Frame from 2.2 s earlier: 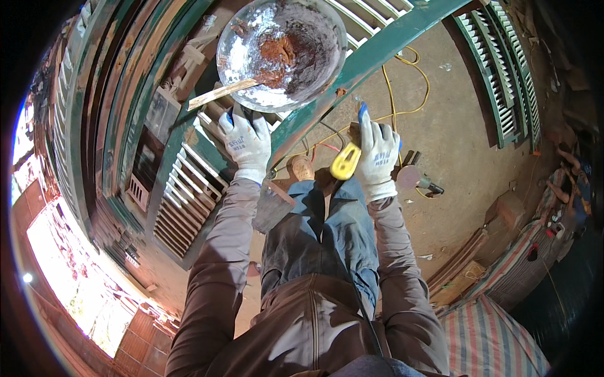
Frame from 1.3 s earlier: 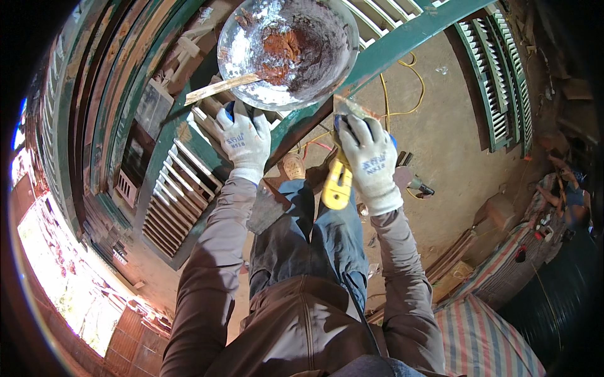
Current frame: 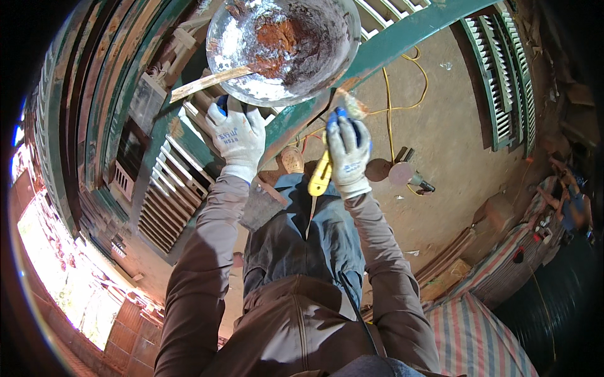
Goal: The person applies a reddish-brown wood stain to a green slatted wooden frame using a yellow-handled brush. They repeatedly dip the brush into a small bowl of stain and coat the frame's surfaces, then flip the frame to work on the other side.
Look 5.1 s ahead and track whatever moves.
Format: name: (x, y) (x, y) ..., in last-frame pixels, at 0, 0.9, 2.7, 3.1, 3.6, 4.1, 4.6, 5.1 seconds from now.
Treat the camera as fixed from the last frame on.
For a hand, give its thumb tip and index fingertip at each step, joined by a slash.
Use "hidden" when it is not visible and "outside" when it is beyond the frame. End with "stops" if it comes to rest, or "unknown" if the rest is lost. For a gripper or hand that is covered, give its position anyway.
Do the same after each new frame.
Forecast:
yellow-handled putty knife: (333, 141) (342, 135) (434, 196) (487, 156) (510, 92) (522, 46) (487, 29) (463, 32)
metal bowl of reddish-brown paste with stick: (283, 45) (283, 45) (283, 45) (283, 45) (300, 0) outside stops
left hand: (252, 106)/(237, 97) (251, 105)/(236, 96) (252, 106)/(234, 96) (237, 118)/(228, 103) (274, 64)/(271, 57) (535, 34)/(519, 29) (492, 9)/(496, 17) (460, 6)/(471, 14)
right hand: (332, 143)/(332, 124) (340, 133)/(342, 111) (422, 194)/(430, 176) (486, 151)/(480, 126) (513, 84)/(501, 67) (519, 49)/(504, 33) (532, 107)/(536, 78) (514, 104)/(512, 73)

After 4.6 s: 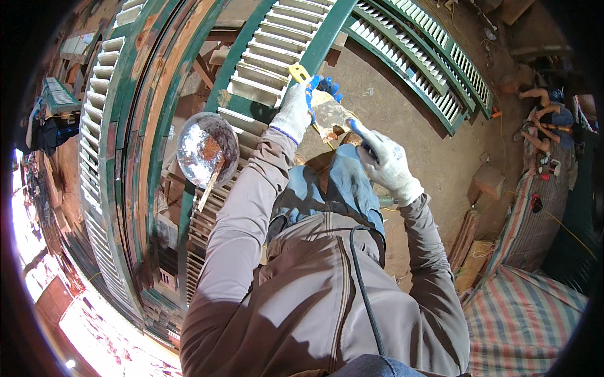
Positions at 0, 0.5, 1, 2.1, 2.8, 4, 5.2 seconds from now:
yellow-handled putty knife: (319, 101) (314, 109) (247, 86) (244, 100) (239, 103) (238, 101) (230, 101)
left hand: (316, 76)/(323, 80) (303, 87)/(312, 88) (231, 73)/(239, 69) (228, 84)/(239, 80) (226, 84)/(237, 80) (225, 83)/(235, 80) (219, 82)/(230, 79)
right hand: (363, 150)/(354, 125) (344, 162)/(335, 138) (329, 137)/(319, 124) (297, 137)/(299, 115) (290, 166)/(289, 141) (287, 162)/(289, 140) (300, 138)/(300, 119)

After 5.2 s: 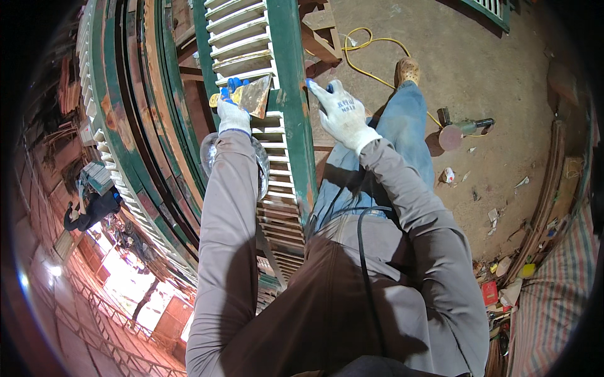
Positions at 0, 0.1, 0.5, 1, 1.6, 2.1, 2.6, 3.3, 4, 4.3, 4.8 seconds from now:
yellow-handled putty knife: (242, 98) (242, 98) (245, 97) (250, 98) (251, 121) (253, 132) (259, 130) (247, 130) (242, 135) (241, 134) (246, 136)
left hand: (219, 89)/(227, 79) (219, 89)/(227, 79) (222, 90)/(230, 80) (228, 89)/(237, 81) (230, 113)/(239, 103) (230, 127)/(242, 121) (234, 123)/(244, 119) (228, 121)/(245, 113) (224, 123)/(240, 120) stops
right hand: (324, 107)/(313, 85) (322, 104)/(308, 83) (324, 146)/(313, 130) (326, 124)/(315, 106) outside outside outside outside outside outside outside

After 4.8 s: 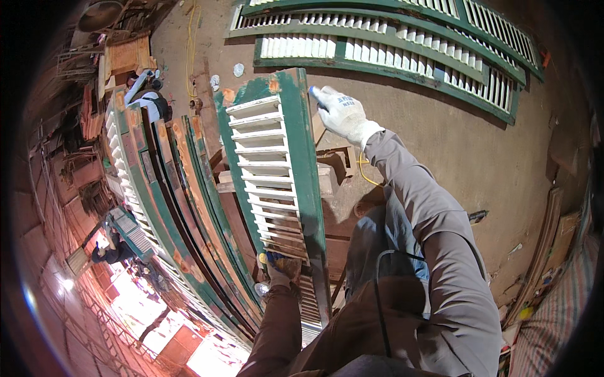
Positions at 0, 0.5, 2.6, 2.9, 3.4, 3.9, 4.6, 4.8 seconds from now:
yellow-handled putty knife: (280, 263) (282, 258) (440, 217) (485, 278) (448, 254) (248, 258) (273, 265) (272, 280)
green slatted wooden shutter: (302, 287) (302, 287) (302, 287) (304, 279) (289, 302) (293, 324) (302, 317) (292, 321)
left hand: (265, 255)/(275, 248) (264, 248)/(273, 240) (251, 282)/(247, 280) (279, 268)/(287, 270) (269, 290)/(268, 292) (284, 314)/(277, 315) (302, 325)/(293, 317) (300, 338)/(289, 326)
right hand: (320, 108)/(312, 86) (315, 116)/(323, 110) (422, 222)/(450, 197) (472, 266)/(486, 261) (436, 251)/(452, 246) (257, 257)/(233, 256) (277, 268)/(266, 261) (279, 286)/(268, 275)

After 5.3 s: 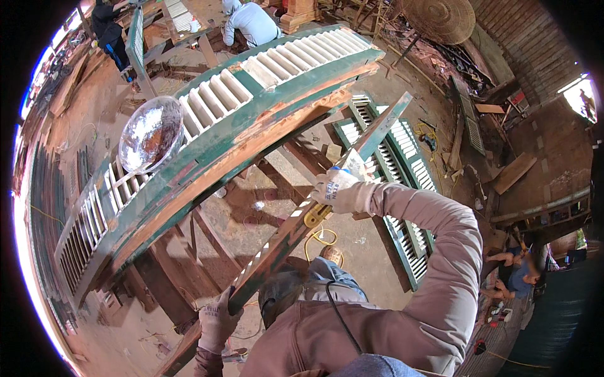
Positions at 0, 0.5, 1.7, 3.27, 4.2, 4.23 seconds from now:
yellow-handled putty knife: (330, 196) (338, 206) (339, 163) (377, 158) (335, 143) (336, 143)
green slatted wooden shutter: (274, 253) (275, 253) (203, 285) (233, 258) (204, 291) (203, 292)
left hand: (245, 312)/(231, 287) (198, 342)/(189, 340) (168, 307)/(157, 308) (157, 295)/(161, 314) (171, 269)/(172, 300) (171, 271)/(172, 303)
right hand: (332, 202)/(325, 196) (330, 206)/(328, 204) (342, 163)/(329, 153) (393, 132)/(367, 133) (336, 126)/(318, 110) (340, 130)/(322, 113)

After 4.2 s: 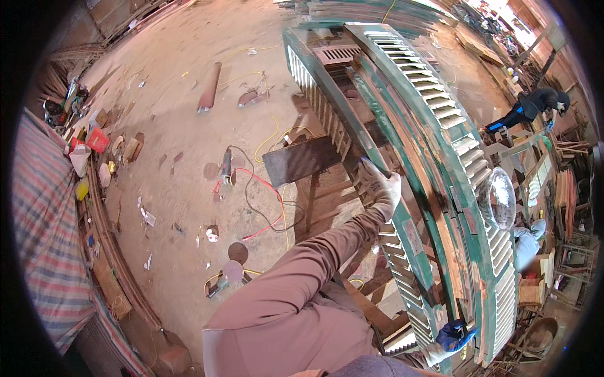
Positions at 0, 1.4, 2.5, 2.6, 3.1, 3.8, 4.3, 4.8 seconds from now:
yellow-handled putty knife: (458, 335) (459, 296) (451, 299) (451, 302) (520, 244) (507, 188) stops
green slatted wooden shutter: (389, 212) (407, 224) (398, 204) stops
left hand: (390, 172)/(360, 158) (398, 161)/(387, 141) (474, 201)/(463, 173) (472, 206)/(466, 177) (475, 220)/(474, 184) (467, 228)/(471, 194) stops
right hand: (469, 338)/(478, 325) (464, 287)/(463, 286) (457, 291)/(451, 293) (452, 290)/(452, 292) (513, 234)/(520, 231) (501, 188)/(505, 190) (502, 192)/(506, 193) (499, 192)/(500, 192)

